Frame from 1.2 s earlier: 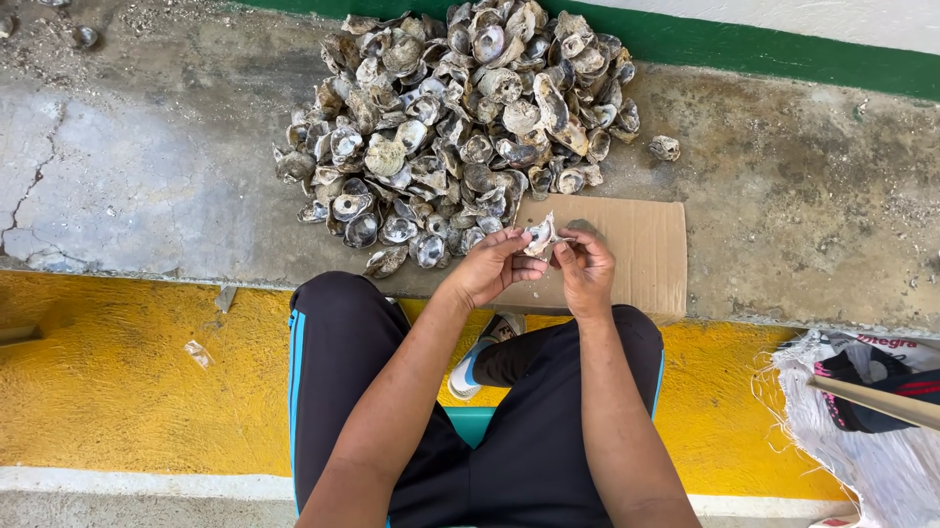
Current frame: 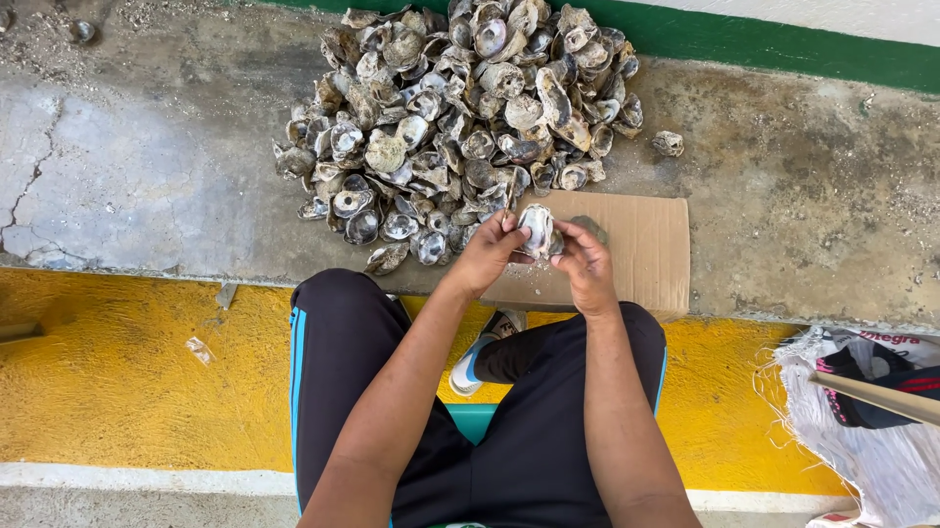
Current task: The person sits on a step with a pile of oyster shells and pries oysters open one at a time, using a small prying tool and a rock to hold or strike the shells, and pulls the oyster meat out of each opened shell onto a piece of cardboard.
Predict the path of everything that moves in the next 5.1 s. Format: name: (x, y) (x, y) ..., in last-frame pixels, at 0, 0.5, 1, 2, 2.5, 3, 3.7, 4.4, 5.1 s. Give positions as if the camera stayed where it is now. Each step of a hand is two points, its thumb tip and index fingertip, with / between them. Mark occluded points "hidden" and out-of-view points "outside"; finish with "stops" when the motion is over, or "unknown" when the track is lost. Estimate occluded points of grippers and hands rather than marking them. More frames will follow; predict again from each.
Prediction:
white-lined oyster shell: (538, 232) (547, 241) (534, 246) (542, 244) (528, 258) (520, 255) (514, 255) stops
small thin metal prying tool: hidden hidden (554, 288) (626, 363) (588, 323) (549, 280) (535, 281) stops
left hand: (527, 228)/(513, 232) (526, 254)/(531, 247) (524, 235)/(538, 211) (522, 262)/(535, 251) (509, 260)/(534, 231) (495, 233)/(526, 231) (513, 250)/(515, 233) stops
right hand: (553, 257)/(555, 228) (547, 248)/(548, 243) (575, 299)/(564, 307) (659, 370)/(654, 353) (613, 295)/(592, 279) (561, 289)/(564, 281) (539, 286)/(541, 287) (532, 289)/(527, 297) (535, 289)/(524, 298)

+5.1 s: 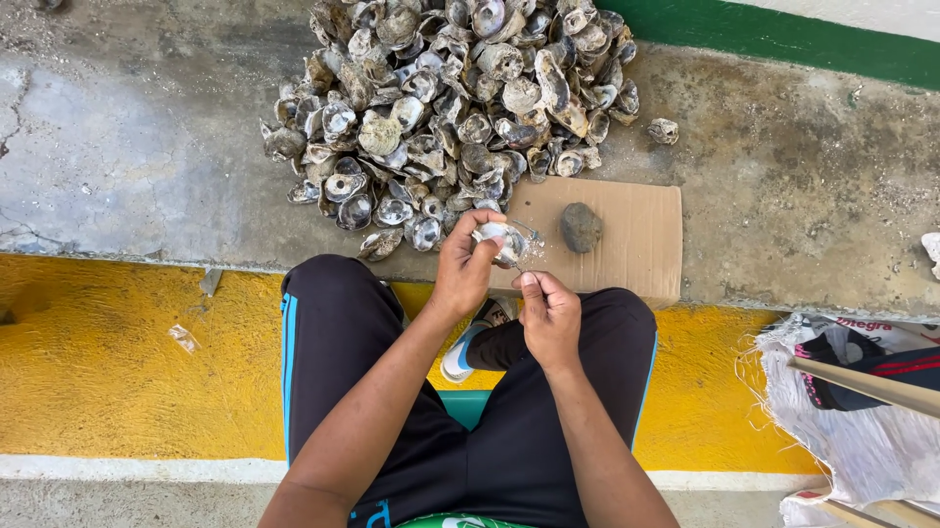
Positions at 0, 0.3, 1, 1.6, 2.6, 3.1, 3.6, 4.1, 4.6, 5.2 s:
white-lined oyster shell: (501, 242) (504, 241) (530, 227) (510, 222) (526, 240) (520, 252) (488, 266) (513, 244) stops
small thin metal prying tool: (521, 270) (522, 271) (549, 255) (543, 259) hidden hidden hidden hidden hidden (555, 253)
left hand: (497, 237)/(503, 220) (496, 235)/(503, 220) (523, 255)/(505, 205) (502, 237)/(496, 210) (517, 253)/(491, 238) (500, 254)/(501, 220) (469, 246)/(517, 229) (515, 264)/(510, 225) (505, 272)/(515, 260) (520, 249)/(519, 224)
right hand: (525, 276)/(513, 285) (525, 277)/(514, 288) (560, 260)/(548, 274) (551, 271)/(537, 276) (534, 266)/(526, 269) (532, 275)/(522, 263) (529, 263)/(519, 271) (527, 265)/(518, 271) (526, 267)/(519, 271) (569, 266)/(557, 267)

